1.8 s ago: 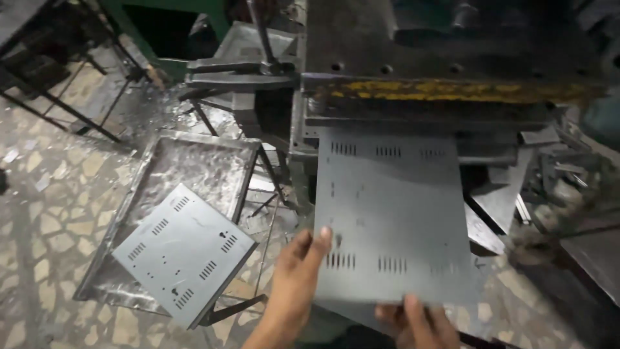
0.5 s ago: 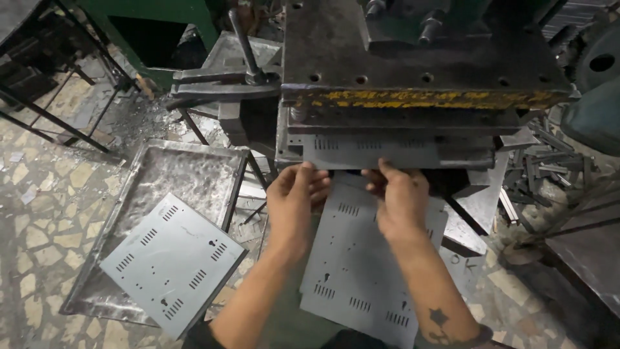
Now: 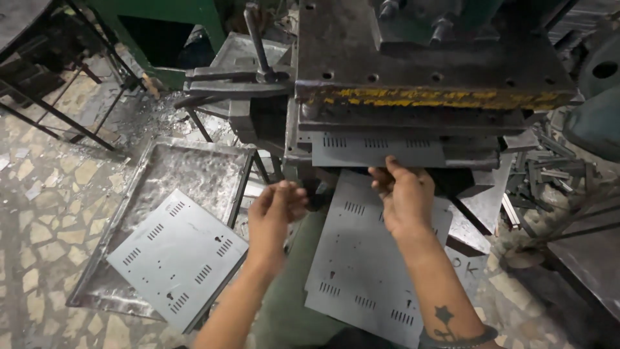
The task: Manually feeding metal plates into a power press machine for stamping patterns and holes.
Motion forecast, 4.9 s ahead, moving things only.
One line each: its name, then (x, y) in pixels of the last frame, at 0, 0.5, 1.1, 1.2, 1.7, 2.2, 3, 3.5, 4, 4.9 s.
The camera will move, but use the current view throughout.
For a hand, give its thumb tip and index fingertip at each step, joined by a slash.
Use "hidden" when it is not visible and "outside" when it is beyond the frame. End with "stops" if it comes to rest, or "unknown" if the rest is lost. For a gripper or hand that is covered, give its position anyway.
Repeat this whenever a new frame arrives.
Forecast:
gray slotted metal plate: (378, 148) (371, 152) (373, 152) (376, 150) (370, 154) (383, 253) (380, 249) (379, 257) stops
gray slotted metal plate: (177, 260) (177, 260) (177, 260) (177, 260) (177, 260) (177, 260) (149, 260) (138, 259) (243, 236) (421, 146)
left hand: (282, 183)/(295, 188) (170, 306)/(138, 321) (239, 236)/(207, 223) (220, 255)/(188, 240) (182, 296)/(149, 290) (249, 249)/(246, 239) (180, 296)/(160, 277) (92, 318)/(91, 317) (165, 310)/(164, 295) (361, 161)/(366, 165)
right hand: (390, 157)/(399, 168) (391, 161)/(391, 158) (394, 163)/(395, 159) (397, 160)/(400, 160) (382, 154)/(378, 154) (397, 316)/(386, 305) (395, 314)/(377, 317) (387, 313)/(373, 309) (350, 345)/(342, 329) (439, 151)/(434, 160)

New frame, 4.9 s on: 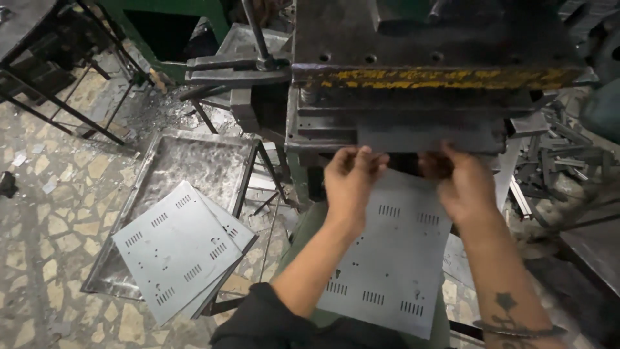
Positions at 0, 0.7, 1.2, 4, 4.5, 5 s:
gray slotted metal plate: (426, 133) (382, 135) (386, 138) (392, 233) (392, 233) hidden
gray slotted metal plate: (176, 252) (176, 252) (176, 252) (159, 273) (129, 248) (380, 216)
left hand: (363, 150)/(369, 153) (320, 148)/(323, 152) (324, 144)/(328, 148) (143, 304)/(109, 323) (74, 300)/(76, 277) (311, 244)/(311, 216)
right hand: (445, 139)/(440, 148) (402, 140)/(405, 151) (405, 138)/(412, 152) unknown

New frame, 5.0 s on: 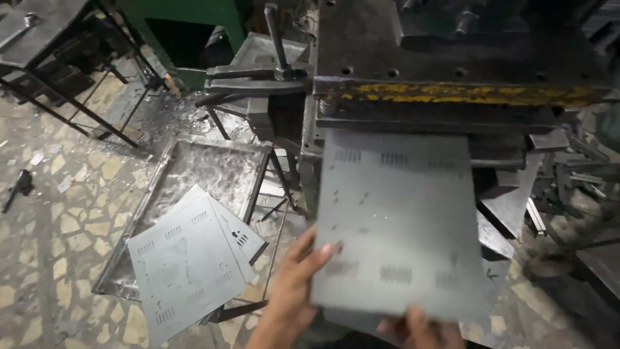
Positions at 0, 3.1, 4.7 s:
gray slotted metal plate: (397, 225) (397, 263) (397, 263)
gray slotted metal plate: (186, 267) (255, 237) (415, 144)
left hand: (328, 250)/(327, 222) (193, 282)/(209, 277) (338, 160)/(349, 162)
right hand: (427, 298)/(415, 294) outside/(382, 334) (417, 154)/(422, 159)

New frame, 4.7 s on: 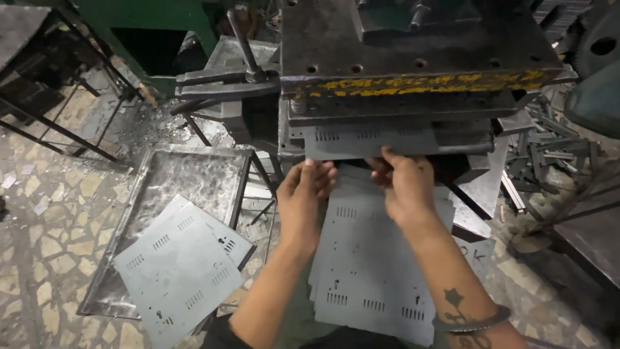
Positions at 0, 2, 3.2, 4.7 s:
gray slotted metal plate: (370, 142) (429, 259) (429, 259) hidden
gray slotted metal plate: (177, 271) (339, 227) (413, 135) (385, 206)
left hand: (307, 161)/(319, 162) (269, 256)/(281, 253) (349, 145)/(348, 149) (151, 332)/(129, 321)

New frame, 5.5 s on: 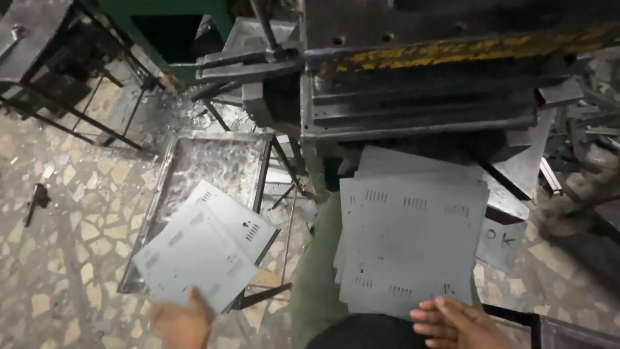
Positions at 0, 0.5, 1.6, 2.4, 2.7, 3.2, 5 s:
gray slotted metal plate: (194, 260) (180, 257) (242, 230) (430, 106) (459, 104) (415, 107) (424, 243)
left hand: (191, 288)/(154, 307) (151, 315)/(140, 318) (178, 283)/(175, 267) (364, 127)/(369, 130) (392, 128)/(397, 132) (350, 132)/(352, 135) unknown
right hand: (445, 301)/(425, 307) (434, 298)/(417, 306) (404, 309)/(389, 304) (430, 111)/(435, 122) (482, 108)/(479, 117) (435, 113)/(439, 125) (431, 319)/(417, 312)

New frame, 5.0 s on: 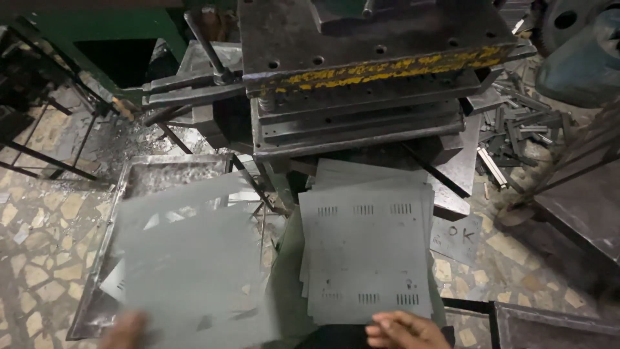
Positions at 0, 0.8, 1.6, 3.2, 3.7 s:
gray slotted metal plate: hidden (369, 124) (340, 129) (371, 244) (357, 290)
gray slotted metal plate: (113, 283) (113, 283) (113, 283) (220, 267) (364, 182)
right hand: (388, 326)/(376, 321) (379, 130)/(381, 136) (351, 140)/(354, 146) (395, 313)/(392, 300) (400, 238)/(393, 265)

